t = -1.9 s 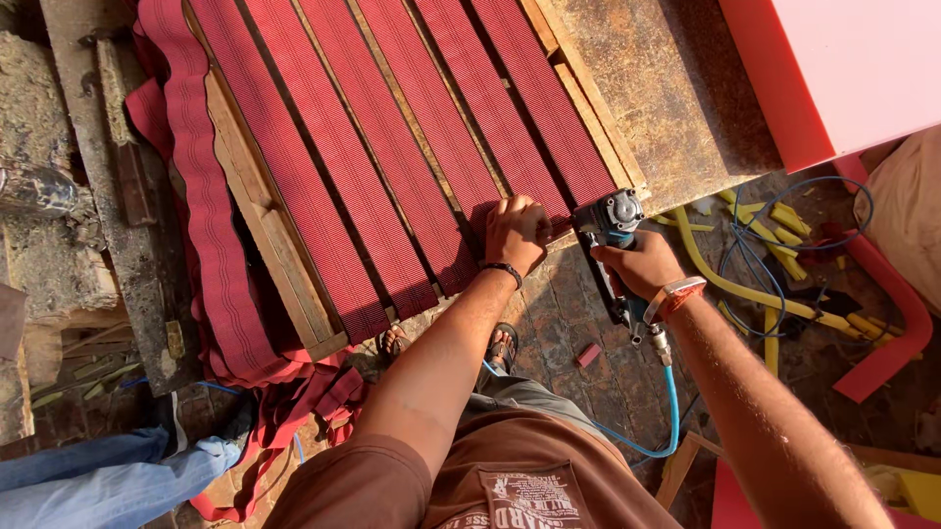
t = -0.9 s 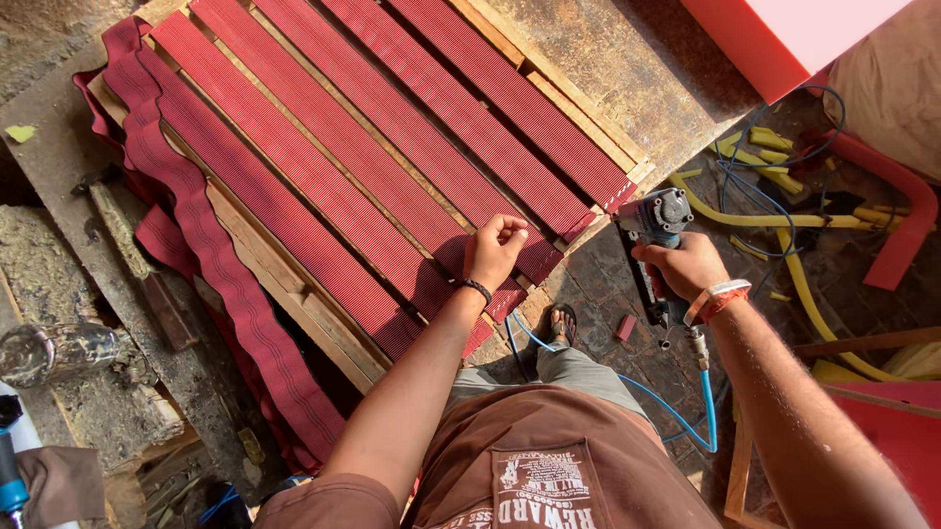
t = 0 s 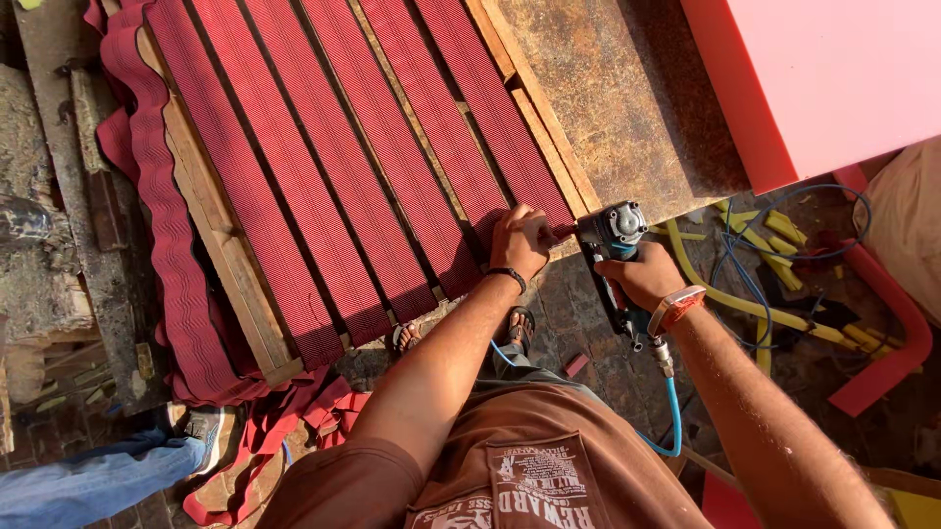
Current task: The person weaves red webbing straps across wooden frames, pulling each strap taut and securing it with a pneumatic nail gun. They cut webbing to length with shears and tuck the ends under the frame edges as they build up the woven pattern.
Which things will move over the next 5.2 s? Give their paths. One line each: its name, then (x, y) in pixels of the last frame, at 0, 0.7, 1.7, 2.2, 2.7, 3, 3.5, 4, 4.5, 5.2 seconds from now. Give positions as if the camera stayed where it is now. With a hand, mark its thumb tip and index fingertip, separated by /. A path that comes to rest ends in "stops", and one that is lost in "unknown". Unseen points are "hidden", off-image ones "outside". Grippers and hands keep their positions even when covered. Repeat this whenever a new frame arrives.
blue pneumatic nail gun: (622, 262) (593, 263) (541, 313) (517, 300) (501, 310) (497, 336) (483, 325) (453, 342) (449, 349) (421, 340)
left hand: (548, 237)/(541, 238) (498, 269)/(493, 253) (470, 282)/(460, 280) (460, 282)/(456, 275) (442, 325)/(426, 304) (437, 310)/(421, 311) (424, 306)/(411, 308) (389, 320)/(388, 311) (387, 315)/(369, 311) (359, 317)/(360, 311)
right hand: (601, 266)/(614, 282) (578, 272)/(592, 289) (518, 320)/(531, 332) (502, 309)/(516, 323) (486, 322)/(500, 338) (480, 345)/(492, 364) (465, 338)/(478, 354) (439, 351)/(453, 366) (429, 354)/(440, 365) (406, 354)/(419, 365)

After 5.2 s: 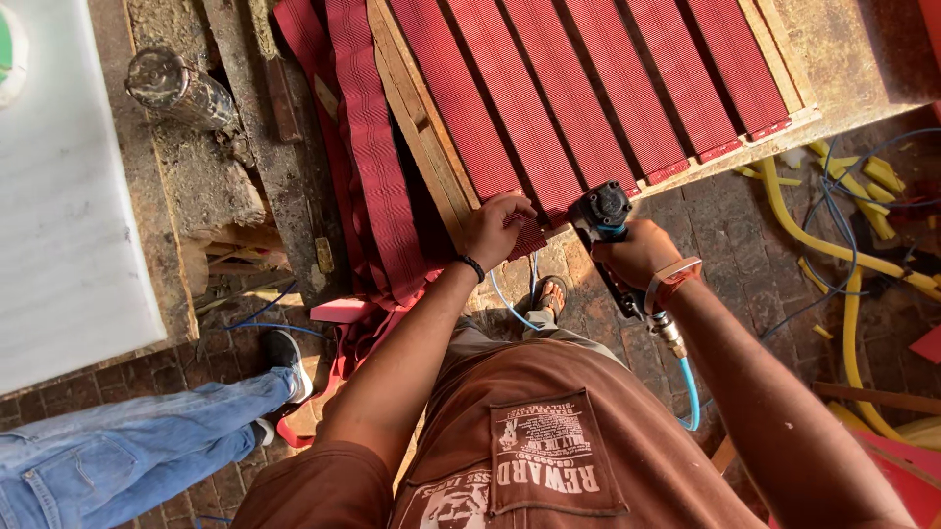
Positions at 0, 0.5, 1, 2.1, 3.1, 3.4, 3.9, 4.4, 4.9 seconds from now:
blue pneumatic nail gun: (613, 238) (603, 269) (579, 270) (551, 292) (760, 239) (830, 194) outside outside outside
wooden frame with red webbing: (573, 51) (573, 51) (573, 51) (573, 51) (545, 23) (548, 4) outside outside outside
left hand: (526, 222)/(530, 216) (536, 247)/(521, 243) (512, 236)/(518, 217) (488, 229)/(515, 198) (579, 180)/(577, 150) (610, 187)/(588, 135) (703, 110)/(677, 58) (680, 101)/(648, 58) (677, 129)/(638, 94)
right hand: (596, 253)/(607, 265) (582, 274)/(591, 287) (563, 282)/(575, 296) (540, 298)/(551, 308) (715, 244)/(726, 247) (784, 218)/(794, 178) (898, 125)/(940, 52) outside (762, 10)/outside

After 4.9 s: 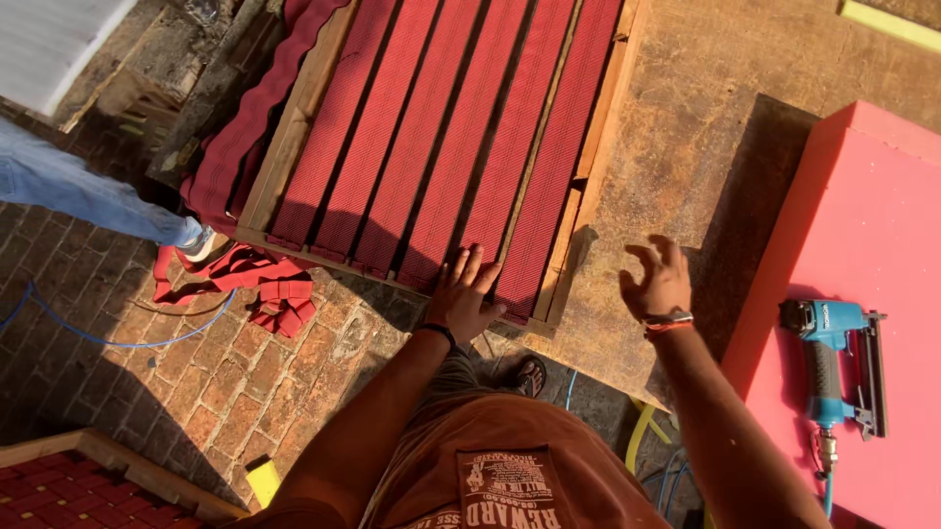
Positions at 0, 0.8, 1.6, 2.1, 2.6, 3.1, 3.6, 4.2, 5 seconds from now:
wooden frame with red webbing: (448, 118) (440, 133) (465, 156) (476, 179) (487, 177) (519, 124) (517, 121) (496, 142) (492, 156)
long red webbing strap: (250, 118) (250, 118) (250, 118) (250, 118) (250, 118) (250, 118) (72, 9) (133, 31) outside
left hand: (501, 307)/(495, 259) (447, 291)/(394, 250) (360, 295)/(335, 257) (332, 279)/(344, 281) (308, 235)/(322, 240) (340, 95)/(338, 119) (268, 163)/(225, 122) (308, 168)/(312, 131) (281, 75)/(295, 79)
right hand: (630, 279)/(635, 253) (533, 217)/(552, 228) (453, 246)/(462, 246) (467, 201)/(485, 179) (477, 219)/(504, 235) (468, 169)/(495, 176) (480, 166)/(506, 175) (485, 155)/(515, 175) (604, 87)/(617, 129)

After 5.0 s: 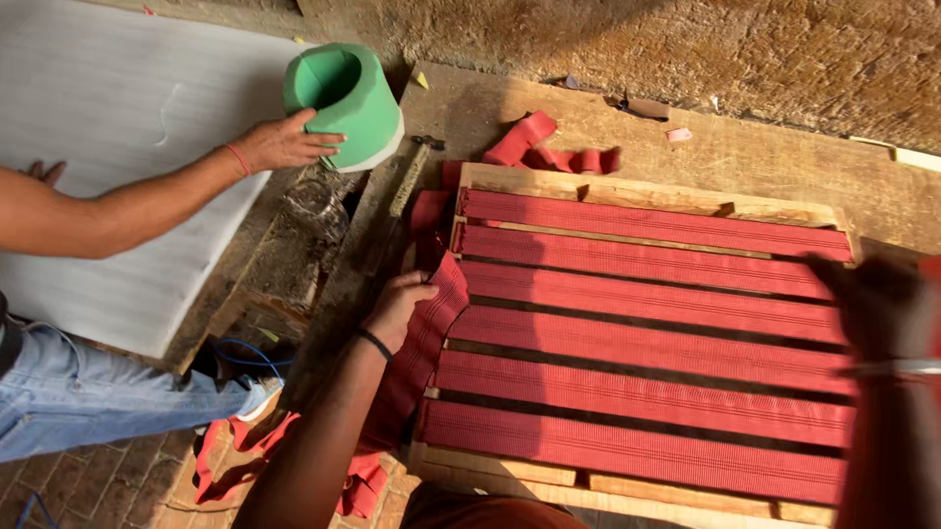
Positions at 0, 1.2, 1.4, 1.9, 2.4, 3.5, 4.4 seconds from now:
long red webbing strap: (429, 323) (286, 410) (458, 385) outside outside outside outside
left hand: (435, 284)/(441, 282) (416, 397)/(436, 377) (492, 438)/(506, 407) outside/(640, 528) (621, 321)/(631, 305) (770, 502)/(773, 495) (733, 470)/(720, 466)
right hand: (789, 278)/(812, 314) (497, 269)/(513, 259) (501, 313)/(498, 325) (782, 496)/(737, 437) outside outside outside

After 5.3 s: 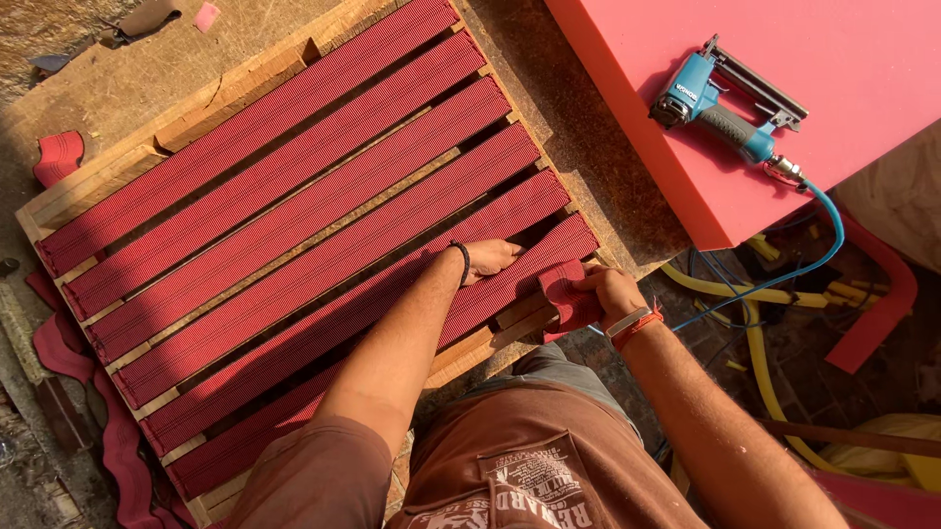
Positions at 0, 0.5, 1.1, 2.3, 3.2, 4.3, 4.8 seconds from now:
long red webbing strap: (569, 297) (570, 300) (577, 307) (561, 317) (506, 222) (504, 244) (507, 230)
left hand: (515, 261)/(525, 251) (519, 266)/(531, 258) (523, 264)/(534, 258) (483, 179)/(478, 182) (453, 67)/(449, 72) (379, 17)/(380, 19) (380, 13)/(381, 18)
right hand: (578, 277)/(570, 267) (561, 267)/(568, 272) (576, 291)/(600, 271) (473, 228)/(499, 201) (431, 142)/(443, 89) (573, 265)/(577, 264) (562, 333)/(561, 331)

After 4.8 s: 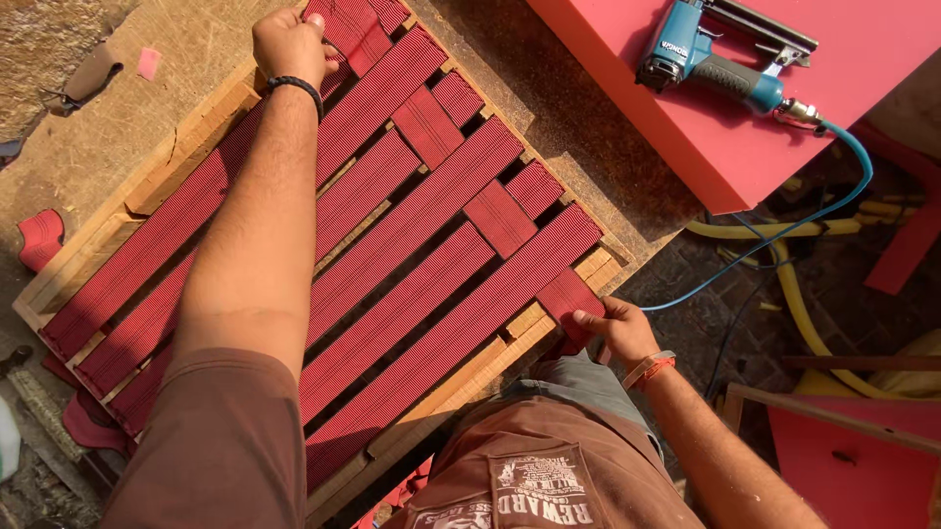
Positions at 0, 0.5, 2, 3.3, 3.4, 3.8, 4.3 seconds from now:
blue pneumatic nail gun: (720, 54) (720, 54) (720, 54) outside outside outside outside
long red webbing strap: (500, 217) (509, 196) (461, 123) (474, 120) (473, 118) (473, 110) (470, 106)
left hand: (315, 6)/(318, 11) outside/(297, 15) outside outside outside outside outside
right hand: (577, 313)/(577, 310) (606, 243)/(617, 241) outside (506, 18)/(526, 17) outside outside outside

